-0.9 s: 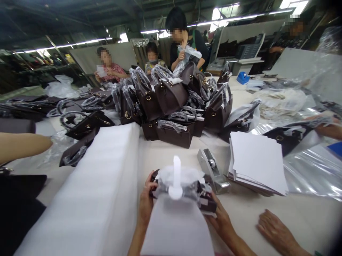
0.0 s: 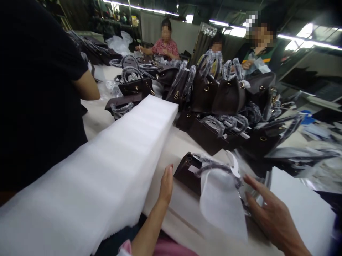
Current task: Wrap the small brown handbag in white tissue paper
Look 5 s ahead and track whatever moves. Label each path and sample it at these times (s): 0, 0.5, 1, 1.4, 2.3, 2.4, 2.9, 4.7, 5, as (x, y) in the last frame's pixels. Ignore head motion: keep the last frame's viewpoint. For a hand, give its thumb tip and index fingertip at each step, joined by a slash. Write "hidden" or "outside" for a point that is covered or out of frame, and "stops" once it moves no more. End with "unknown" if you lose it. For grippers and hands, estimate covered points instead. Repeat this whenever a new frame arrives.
small brown handbag: (206, 181) (206, 181) (206, 181) (204, 184) (212, 183) (212, 180) (211, 184) stops
white tissue paper sheet: (222, 199) (222, 199) (222, 199) (224, 202) (226, 205) (226, 205) (224, 207) hidden (212, 217)
left hand: (172, 168)/(175, 164) (178, 176)/(180, 173) (174, 184)/(177, 181) (185, 209)/(188, 199) (189, 190)/(187, 173) (198, 188)/(198, 168) (195, 179)/(196, 180) (190, 177)/(201, 171) (193, 175)/(201, 173)
right hand: (247, 192)/(246, 175) (256, 178)/(253, 172) (229, 183)/(234, 164) (226, 172)/(226, 164) (241, 196)/(253, 177) (250, 230)/(257, 205) (232, 225)/(216, 205) unknown

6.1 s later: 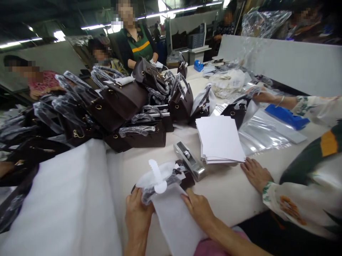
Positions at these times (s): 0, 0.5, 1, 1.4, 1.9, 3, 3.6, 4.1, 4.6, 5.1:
small brown handbag: (163, 187) (163, 190) (163, 192) (158, 191) (161, 190) (164, 189) (167, 229) (170, 226) (171, 226) (171, 231)
white tissue paper sheet: (176, 217) (177, 217) (171, 215) (163, 219) (161, 206) (175, 209) (164, 230) (165, 225) (169, 219) (166, 223)
left hand: (146, 197)/(148, 186) (163, 226)/(171, 216) (158, 219)/(162, 214) (161, 220)/(163, 219) (166, 212)/(171, 193) (174, 184)/(168, 170) (175, 201)/(172, 191) (163, 213)/(169, 198) (164, 233)/(172, 217) (161, 234)/(169, 215)
right hand: (185, 194)/(186, 199) (181, 192)/(184, 194) (182, 189)/(185, 187) (162, 212)/(153, 204) (165, 199)/(157, 192) (199, 203)/(191, 201) (185, 220)/(185, 224) (183, 215)/(183, 218) (189, 205)/(178, 189) (183, 225)/(168, 219)

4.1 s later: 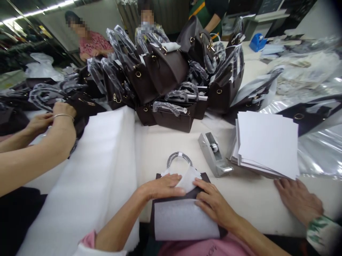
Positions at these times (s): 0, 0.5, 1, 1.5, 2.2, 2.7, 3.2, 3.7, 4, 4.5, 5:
white tissue paper sheet: (183, 203) (187, 199) (182, 201) (182, 204) (177, 205) (180, 205) (188, 202) (192, 202) (194, 204) (186, 200) (184, 192)
left hand: (183, 192)/(188, 181) (177, 207)/(188, 198) (175, 206)/(186, 195) (164, 218)/(172, 214) (163, 207)/(153, 194) (156, 206)/(151, 192) (213, 232)/(209, 197) (209, 215)/(216, 208) (200, 211)/(206, 209) (200, 214)/(206, 213) (212, 227)/(213, 211)
right hand: (199, 200)/(199, 203) (209, 195)/(201, 177) (198, 209)/(184, 198) (189, 213)/(173, 204) (185, 243)/(169, 223) (185, 240)/(170, 224) unknown

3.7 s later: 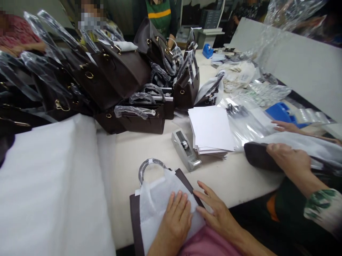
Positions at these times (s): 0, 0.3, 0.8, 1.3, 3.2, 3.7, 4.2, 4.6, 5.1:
white tissue paper sheet: (166, 209) (166, 211) (160, 209) (160, 203) (157, 202) stops
left hand: (187, 213)/(192, 204) (177, 214)/(183, 209) (177, 217)/(183, 214) (191, 225)/(190, 209) (179, 220)/(183, 208) unknown
right hand: (199, 208)/(194, 192) (196, 204)/(190, 196) (183, 190)/(182, 192) (184, 185)/(181, 183) (191, 226)/(181, 203) (203, 176)/(198, 168) (202, 149)/(191, 150) (201, 157)/(195, 154) (194, 159)/(198, 163)

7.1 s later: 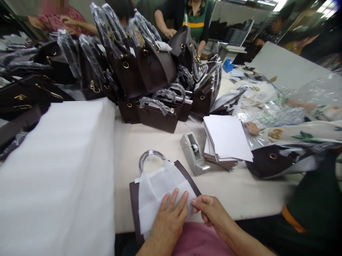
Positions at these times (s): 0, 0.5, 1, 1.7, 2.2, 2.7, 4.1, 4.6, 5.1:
piece of clear tape: hidden hidden hidden hidden hidden hidden (209, 172) (208, 174) (214, 181)
left hand: (184, 215)/(189, 203) (188, 214)/(191, 205) (187, 215)/(189, 204) (139, 234)/(148, 215) (138, 240)/(146, 230) (148, 251)/(149, 235) unknown
right hand: (192, 198)/(196, 209) (193, 203)/(196, 203) (199, 211)/(201, 206) (170, 247)/(158, 223) (171, 247)/(154, 231) (173, 236)/(158, 230) (210, 171)/(216, 177) (209, 174)/(215, 180) (214, 181)/(216, 185)

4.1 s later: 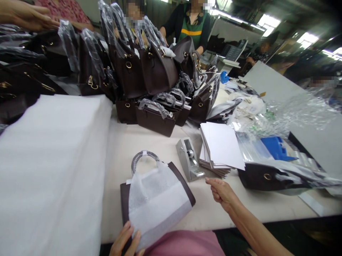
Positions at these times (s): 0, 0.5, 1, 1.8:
piece of clear tape: (204, 178) (203, 181) (208, 189) (140, 236)
right hand: (206, 178)/(211, 184) (205, 181)/(210, 188) (209, 188)/(211, 192) (138, 238)/(145, 250)

